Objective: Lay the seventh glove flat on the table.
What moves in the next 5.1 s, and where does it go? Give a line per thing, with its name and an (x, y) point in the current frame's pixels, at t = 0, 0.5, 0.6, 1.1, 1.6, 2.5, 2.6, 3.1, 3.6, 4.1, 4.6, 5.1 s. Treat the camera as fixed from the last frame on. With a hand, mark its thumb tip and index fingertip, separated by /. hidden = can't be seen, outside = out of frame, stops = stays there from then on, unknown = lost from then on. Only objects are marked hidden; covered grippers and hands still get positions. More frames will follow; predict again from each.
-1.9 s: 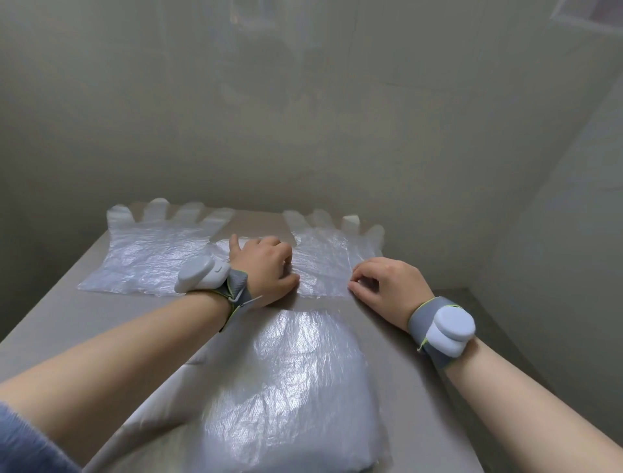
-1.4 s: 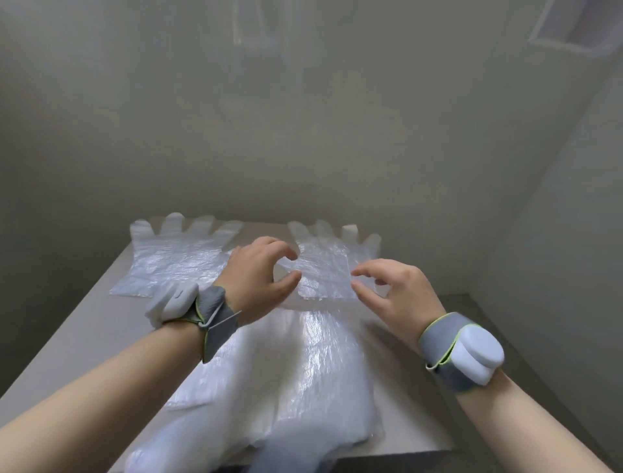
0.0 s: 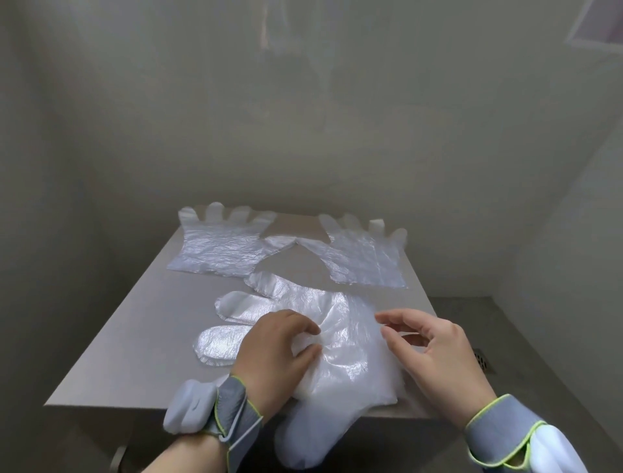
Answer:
clear plastic glove: (326, 346) (327, 349) (329, 351) (322, 349) (305, 341) (284, 319) (278, 314) (291, 301) (332, 296) (352, 299) (299, 279) (226, 217)
left hand: (322, 344)/(321, 335) (328, 349)/(320, 333) (321, 341)/(317, 339) (305, 313)/(305, 317) (281, 295)/(279, 296) (213, 251)/(218, 251) (186, 240)/(202, 246) (239, 232)/(245, 216) (294, 234)/(295, 201) (302, 235)/(305, 233) (249, 211)/(248, 214) (179, 176)/(174, 183)
right hand: (382, 332)/(373, 323) (382, 331)/(372, 322) (382, 332)/(373, 324) (387, 332)/(377, 320) (369, 321)/(373, 263) (292, 203)/(293, 217) (283, 190)/(288, 205) (299, 199)/(276, 195) (377, 179)/(332, 167) (377, 170)/(346, 152) (340, 222)/(338, 220) (250, 171)/(256, 175)

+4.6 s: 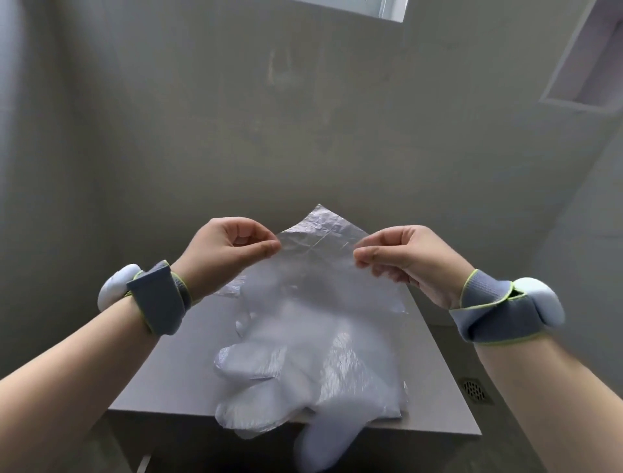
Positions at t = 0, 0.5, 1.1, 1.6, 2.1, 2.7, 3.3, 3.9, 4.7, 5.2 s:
clear plastic glove: (316, 302) (246, 244) (250, 201) (238, 252) (233, 262) (242, 254) (242, 249) (234, 261) stops
left hand: (279, 244)/(278, 246) (214, 211)/(208, 216) (207, 222)/(209, 232) (223, 240)/(221, 247) (208, 270)/(202, 265) (213, 266)/(209, 255) (218, 264)/(217, 256) (205, 253)/(211, 254) (208, 267)/(200, 277) (208, 275)/(200, 283)
right hand: (354, 255)/(353, 254) (273, 207)/(277, 210) (271, 173)/(274, 180) (252, 255)/(254, 260) (256, 272)/(256, 277) (274, 249)/(269, 254) (252, 243)/(253, 247) (252, 266)/(251, 266) (253, 280)/(253, 283) (253, 282)/(255, 287)

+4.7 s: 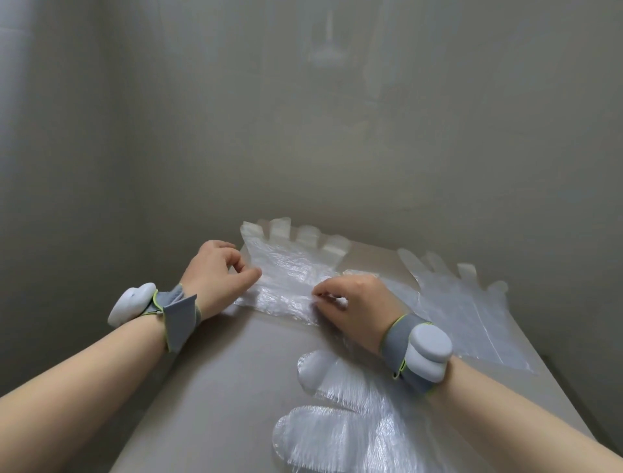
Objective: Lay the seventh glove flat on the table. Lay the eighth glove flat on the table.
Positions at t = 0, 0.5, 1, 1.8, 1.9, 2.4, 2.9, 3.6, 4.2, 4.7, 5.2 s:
clear plastic glove: (288, 270) (290, 270) (289, 272) (303, 277) stops
clear plastic glove: (389, 424) (389, 424) (389, 424) (389, 424) (389, 424) (389, 424) (389, 424) (389, 424) (389, 424) (408, 443) (435, 460)
left hand: (256, 269)/(244, 282) (254, 280)/(243, 290) (263, 262)/(256, 255) (276, 289)/(281, 275) (276, 290)/(281, 275) (286, 299)/(283, 275) (286, 292)/(283, 271) outside/(421, 420) outside outside outside
right hand: (317, 298)/(315, 299) (318, 301)/(317, 305) (316, 301)/(314, 305) (378, 287)/(372, 277) (382, 286)/(376, 275) (364, 290)/(355, 290) (376, 285)/(363, 271) (525, 444)/(505, 419) outside outside outside/(616, 450)

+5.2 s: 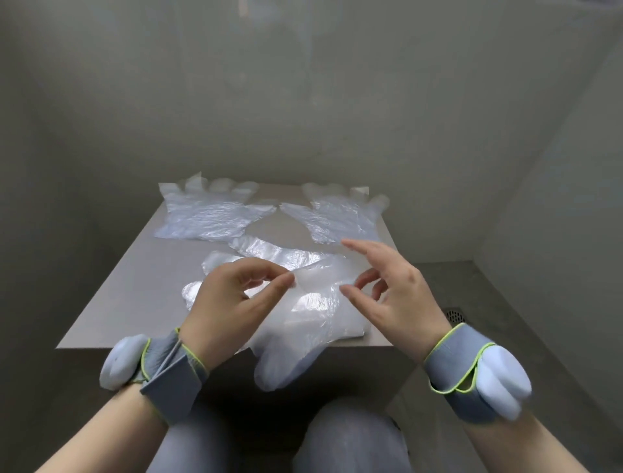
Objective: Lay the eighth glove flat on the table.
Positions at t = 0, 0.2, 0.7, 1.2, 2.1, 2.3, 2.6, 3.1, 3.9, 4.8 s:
clear plastic glove: (302, 302) (302, 300) (300, 273) (321, 238) (361, 146) (339, 186) (341, 210) (341, 215) stops
left hand: (297, 276)/(297, 283) (288, 274)/(292, 285) (278, 265)/(274, 242) (263, 187)/(276, 196) (301, 180)/(304, 186) (307, 180)/(311, 197) (304, 185)/(301, 203) (312, 200)/(313, 203) (306, 205)/(300, 194) (323, 226)/(324, 220)
right hand: (341, 287)/(338, 243) (327, 269)/(322, 252) (327, 227)/(330, 241) (397, 150)/(399, 166) (393, 113)/(394, 129) (365, 180)/(364, 188) (349, 221)/(352, 229) (353, 227)/(354, 234) (356, 231)/(356, 237) (353, 234)/(349, 239)

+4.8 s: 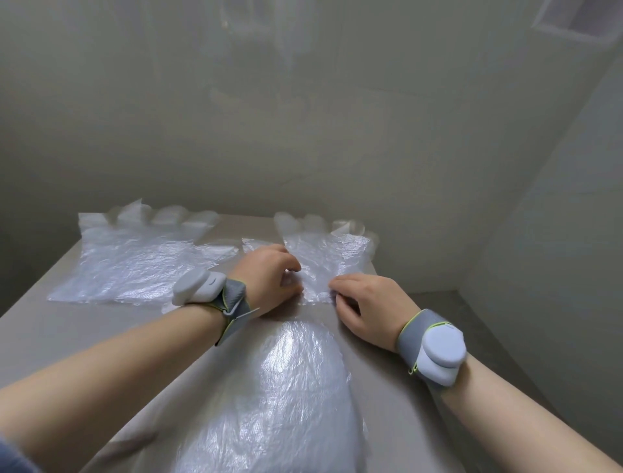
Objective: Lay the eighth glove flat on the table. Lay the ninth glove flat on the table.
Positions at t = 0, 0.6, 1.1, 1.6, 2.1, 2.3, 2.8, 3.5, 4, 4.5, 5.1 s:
left hand: (298, 278)/(300, 268) (302, 277)/(303, 270) (305, 280)/(305, 271) (302, 277)/(304, 271) (305, 279)/(304, 271) (304, 279)/(304, 272) (303, 277)/(304, 270) (301, 291)/(296, 291) (302, 281)/(291, 286) (298, 281)/(288, 289) (284, 304)/(286, 287)
right hand: (338, 294)/(332, 295) (351, 221)/(346, 208) (373, 226)/(370, 213) (345, 237)/(350, 225) (368, 245)/(375, 230) (362, 243)/(371, 226) (340, 246)/(337, 246) (337, 253)/(336, 241) (353, 242)/(369, 227) (350, 250)/(365, 226) (344, 299)/(356, 259)

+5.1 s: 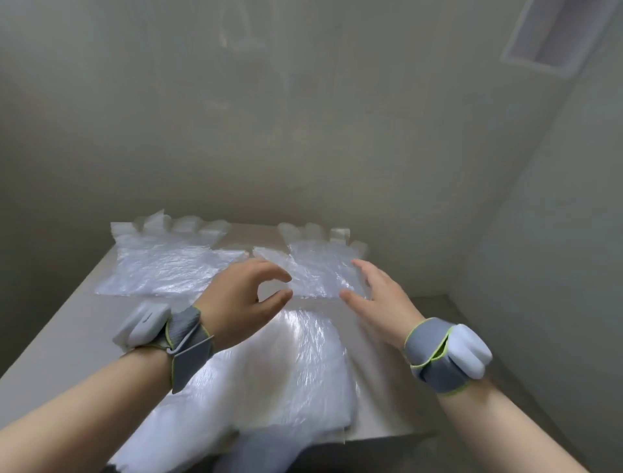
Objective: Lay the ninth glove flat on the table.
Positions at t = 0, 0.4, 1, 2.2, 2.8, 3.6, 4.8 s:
clear plastic glove: (268, 375) (268, 375) (268, 375) (277, 383) (253, 348) (256, 331) (182, 273)
left hand: (295, 287)/(294, 278) (278, 405)/(279, 366) (309, 412)/(293, 378) (264, 373)/(272, 386) (235, 320)/(245, 328) (196, 285)/(228, 302) (62, 169)/(82, 173)
right hand: (340, 289)/(350, 257) (344, 363)/(338, 350) (373, 391)/(367, 373) (320, 354)/(319, 356) (335, 361)/(332, 360) (324, 300)/(330, 264) (225, 176)/(223, 183)

